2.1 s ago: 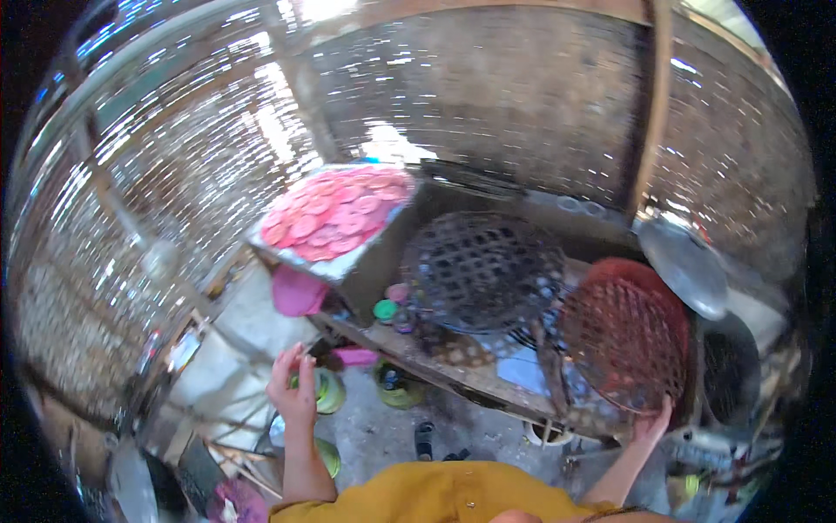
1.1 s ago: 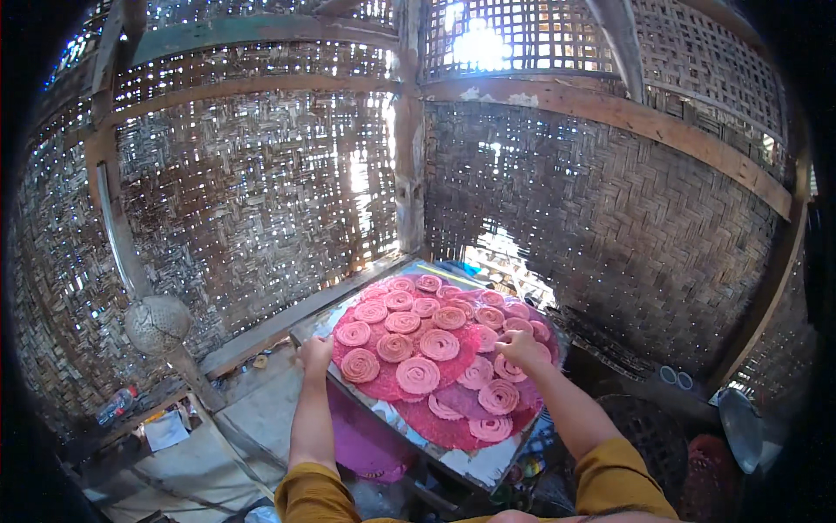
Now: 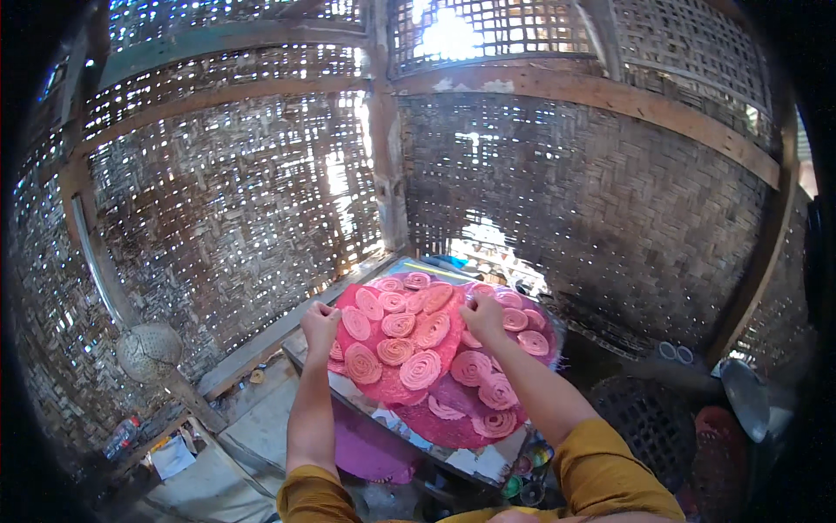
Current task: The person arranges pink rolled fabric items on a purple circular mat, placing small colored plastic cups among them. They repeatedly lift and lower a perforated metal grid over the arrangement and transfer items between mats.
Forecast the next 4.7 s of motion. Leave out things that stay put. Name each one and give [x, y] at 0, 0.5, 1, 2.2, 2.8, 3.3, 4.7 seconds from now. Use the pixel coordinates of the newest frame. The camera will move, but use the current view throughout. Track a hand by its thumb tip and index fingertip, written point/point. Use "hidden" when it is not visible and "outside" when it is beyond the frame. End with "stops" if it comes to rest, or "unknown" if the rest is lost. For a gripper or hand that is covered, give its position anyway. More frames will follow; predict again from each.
red mesh mat with pink spirals: [397, 343] [548, 376] [630, 443] [623, 445] [644, 444] stops
small brown cup: hidden [534, 495] [534, 495] hidden [527, 495] [586, 511] [602, 476]
left hand: [336, 310]/[330, 314] [472, 326]/[464, 329] [575, 437]/[569, 438] [513, 510]/[520, 483] [516, 511]/[530, 482] outside/[585, 484] [567, 496]/[548, 440]
right hand: [463, 309]/[470, 309] [630, 333]/[633, 334] [684, 423]/[686, 427] [682, 426]/[686, 428] [711, 426]/[713, 424] outside/[609, 486] [598, 495]/[612, 457]

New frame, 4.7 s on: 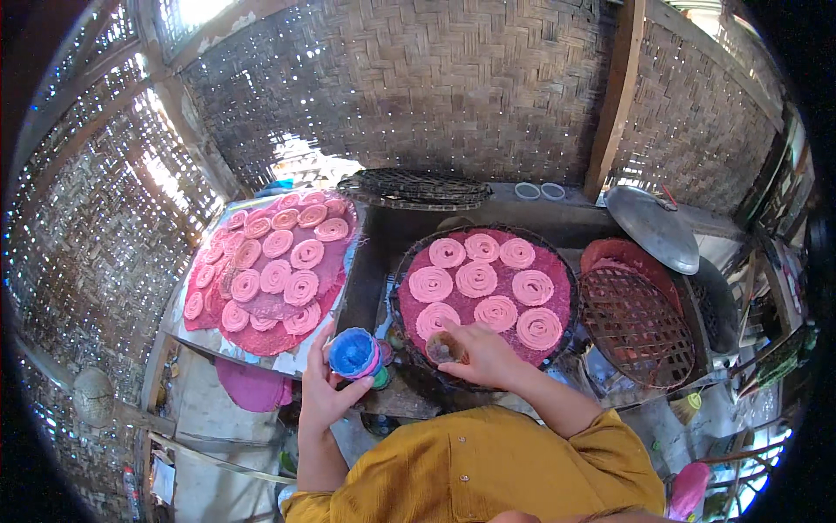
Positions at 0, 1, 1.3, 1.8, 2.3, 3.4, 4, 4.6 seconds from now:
small blue cup: [351, 352] [426, 385] [501, 333] [565, 301] stops
small pink cup: [370, 358] [419, 376] [434, 381] [375, 351] [458, 288] [504, 228] stops
small blue cup: hidden hidden hidden hidden [438, 317] [418, 253] stops
black woven round rack: [415, 187] [415, 187] [415, 187] [415, 187] [415, 187] [415, 187] [417, 187] [442, 138]
left hand: [370, 381]/[328, 325] [432, 413]/[411, 346] [440, 409]/[418, 340] [392, 379]/[346, 313] [447, 336]/[422, 278] [431, 271]/[403, 222] [410, 195]/[411, 188] [413, 151]/[410, 141]
right hand: [447, 370]/[447, 324] [429, 418]/[425, 360] [494, 359]/[503, 310] [554, 313]/[576, 273] [461, 306]/[459, 273] [537, 243]/[554, 207] [647, 346]/[656, 328] [613, 336]/[614, 315]

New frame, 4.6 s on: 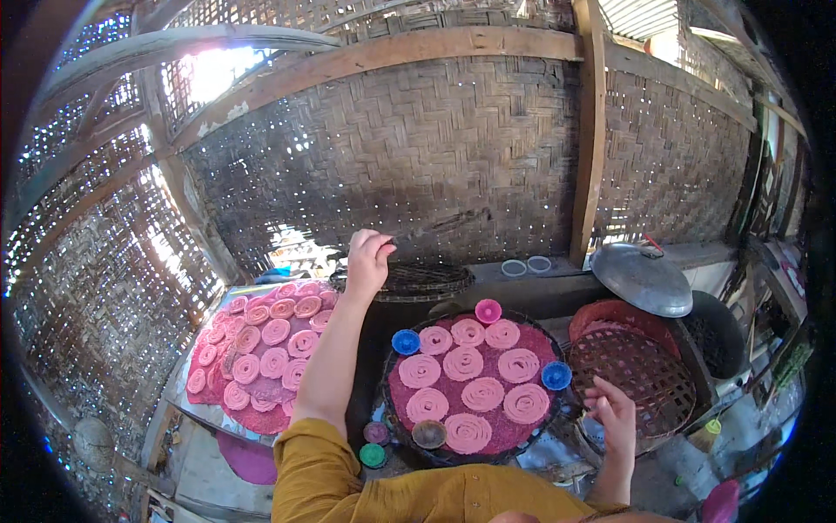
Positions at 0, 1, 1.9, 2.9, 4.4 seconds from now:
black woven round rack: [421, 233] [478, 372] [476, 380] [486, 362] [486, 362]
left hand: [393, 248]/[389, 240] [433, 447]/[452, 437] [433, 447]/[440, 428] [235, 360]/[232, 359] [236, 350]/[232, 351]
right hand: [599, 399]/[600, 379] [572, 377]/[579, 356] [565, 361]/[570, 341] [364, 317]/[364, 319] [337, 334]/[347, 318]

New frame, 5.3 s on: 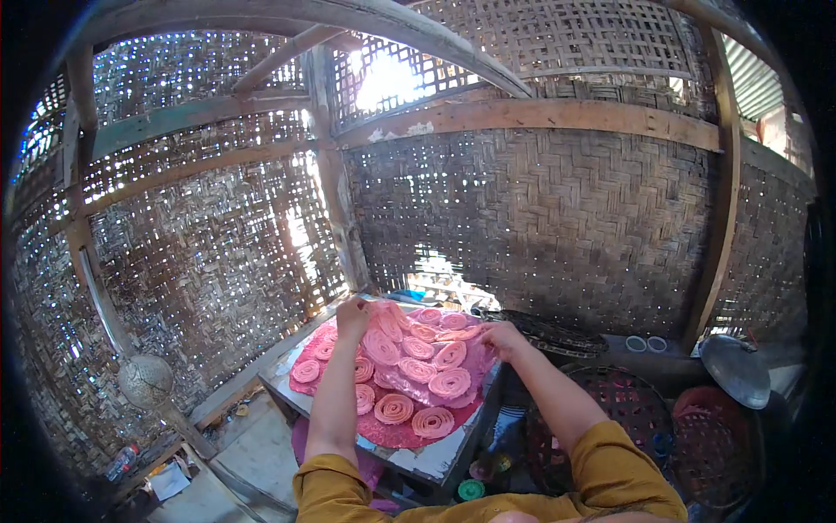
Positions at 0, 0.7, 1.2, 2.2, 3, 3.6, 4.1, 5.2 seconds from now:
purple mesh mat with pink spirals: [421, 353] [590, 399] [596, 434] stops
small green cup: [470, 490] [470, 490] [470, 490] [465, 492] [494, 507] [525, 511] [534, 428] [539, 431]
small blue cup: hidden hidden hidden hidden hidden hidden [495, 500] [595, 485]
left hand: [367, 305]/[365, 304] [517, 341]/[514, 338] [525, 416]/[517, 413] [469, 507]/[445, 494] [505, 520]/[482, 493] outside/[515, 489] outside/[488, 479] [544, 519]/[537, 463]
right hand: [477, 342]/[472, 333] [662, 381]/[650, 361] [658, 444]/[664, 417] [675, 455]/[684, 427] [577, 521]/[586, 487] outside/[528, 487] [525, 445]/[536, 403] [585, 508]/[595, 466]

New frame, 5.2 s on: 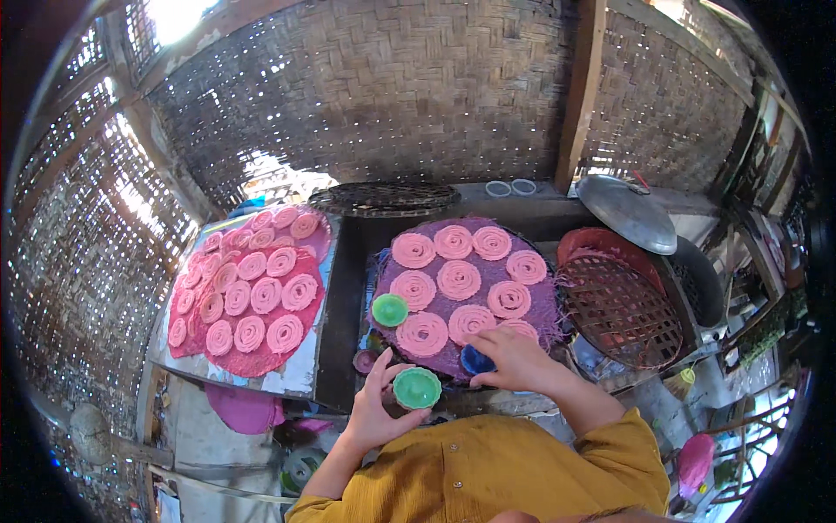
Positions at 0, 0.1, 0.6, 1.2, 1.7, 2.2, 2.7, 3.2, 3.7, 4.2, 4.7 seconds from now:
small green cup: [417, 388] [424, 384] [485, 355] [513, 232] [522, 233] [522, 234] [522, 234] [522, 234] [518, 234] [543, 244] [547, 291]
small red cup: hidden hidden [467, 365] [388, 225] [427, 225] stops
left hand: [427, 412]/[390, 351] [434, 409]/[401, 348] [486, 385]/[475, 320] [399, 229]/[361, 205] [436, 239]/[415, 199] [425, 223]/[403, 189] [322, 315]/[299, 292] [326, 368]/[310, 352] stops
right hand: [476, 386]/[469, 337] [469, 388]/[466, 333] [491, 373]/[482, 330] [507, 246]/[515, 222] [526, 249]/[537, 223] [557, 280]/[564, 265] [553, 313]/[561, 311] [551, 310]/[560, 310] [518, 248]/[523, 223] [538, 255]/[549, 227] [546, 307]/[551, 272]

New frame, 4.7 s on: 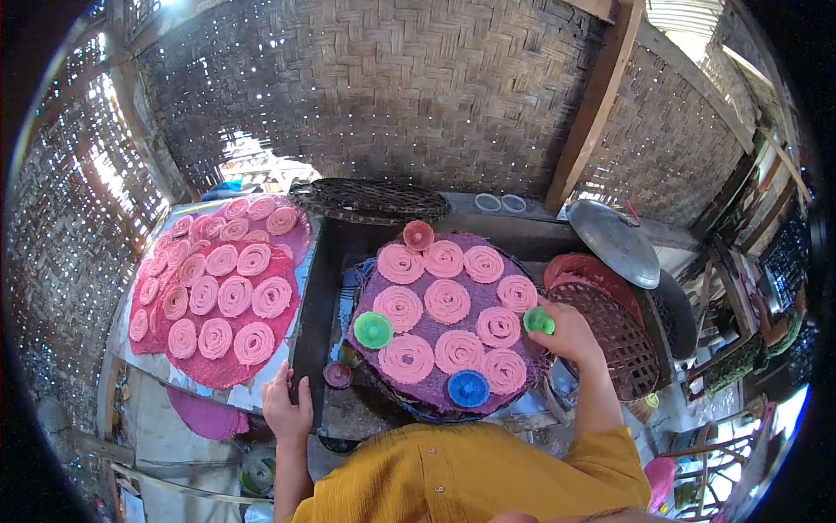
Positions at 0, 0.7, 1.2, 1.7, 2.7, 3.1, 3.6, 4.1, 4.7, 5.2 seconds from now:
small red cup: [418, 235] [419, 234] [462, 224] [467, 234] [469, 243] [469, 243] hidden hidden hidden hidden
black woven round rack: [370, 200] [370, 200] [370, 200] [370, 200] [373, 171] [461, 261] [456, 312] [456, 319] [449, 317] [449, 317]
left hand: [303, 382]/[284, 364] [308, 380]/[289, 363] [309, 381]/[289, 364] [310, 380]/[291, 363] [310, 378]/[289, 361] [316, 278]/[322, 261] [361, 298]/[342, 277] [369, 305]/[343, 285] [164, 320]/[158, 315] [169, 334]/[166, 337]
right hand: [534, 337]/[542, 301] [421, 248]/[424, 220] [457, 230]/[471, 208] [463, 234]/[477, 208] [449, 167]/[450, 159] [553, 350]/[562, 347] [522, 387]/[525, 383] [517, 398]/[525, 391] [385, 316]/[390, 307] [308, 259]/[311, 258]

